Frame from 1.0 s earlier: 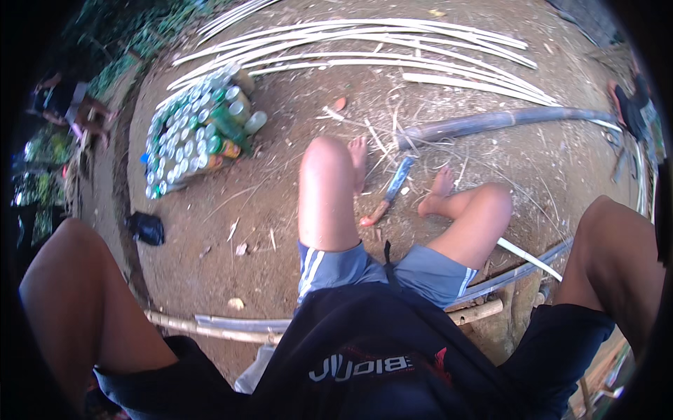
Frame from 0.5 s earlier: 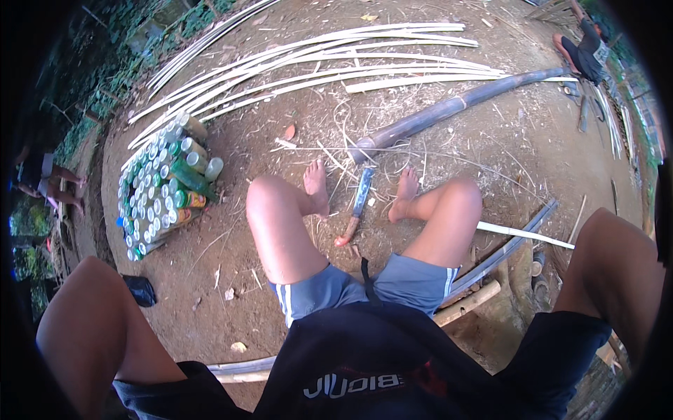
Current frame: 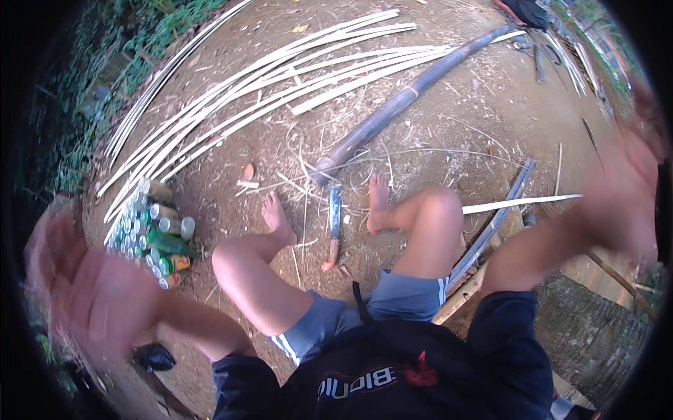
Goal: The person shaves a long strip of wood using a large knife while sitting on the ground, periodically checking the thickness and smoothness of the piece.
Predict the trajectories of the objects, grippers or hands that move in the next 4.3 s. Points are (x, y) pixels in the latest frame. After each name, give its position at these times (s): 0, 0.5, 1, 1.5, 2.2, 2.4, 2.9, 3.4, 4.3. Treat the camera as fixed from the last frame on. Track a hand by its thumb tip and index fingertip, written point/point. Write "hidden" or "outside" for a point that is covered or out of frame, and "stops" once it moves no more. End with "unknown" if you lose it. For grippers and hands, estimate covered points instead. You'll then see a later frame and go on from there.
long split bamboo strip: (289, 98) (289, 98) (289, 98) (289, 98) (289, 98) (289, 98) hidden hidden (331, 4)
left hand: (112, 203)/(110, 152) (280, 166)/(280, 156) (289, 177)/(290, 166) (286, 179)/(284, 168) (261, 166)/(261, 163) (253, 143)/(249, 143) (267, 130)/(259, 125) (267, 121)/(260, 117) (237, 61)/(226, 60)
right hand: (604, 115)/(582, 67) (359, 170)/(357, 160) (371, 159)/(370, 152) (455, 147)/(448, 141) (447, 213)/(442, 215) (457, 182)/(452, 184) (397, 155)/(399, 146) (390, 161)/(396, 158) (413, 137)/(412, 122)

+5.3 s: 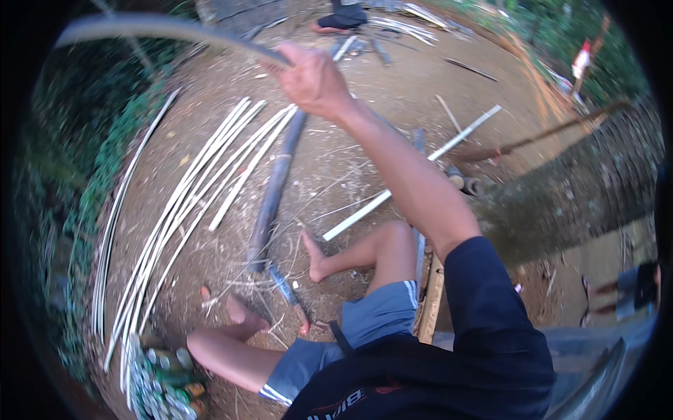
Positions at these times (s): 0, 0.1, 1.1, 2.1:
long split bamboo strip: (179, 29) (266, 33) (56, 192) (126, 165)
right hand: (258, 67)/(272, 71) (238, 46)/(255, 74) (67, 243)/(99, 254) (70, 164)/(78, 182)

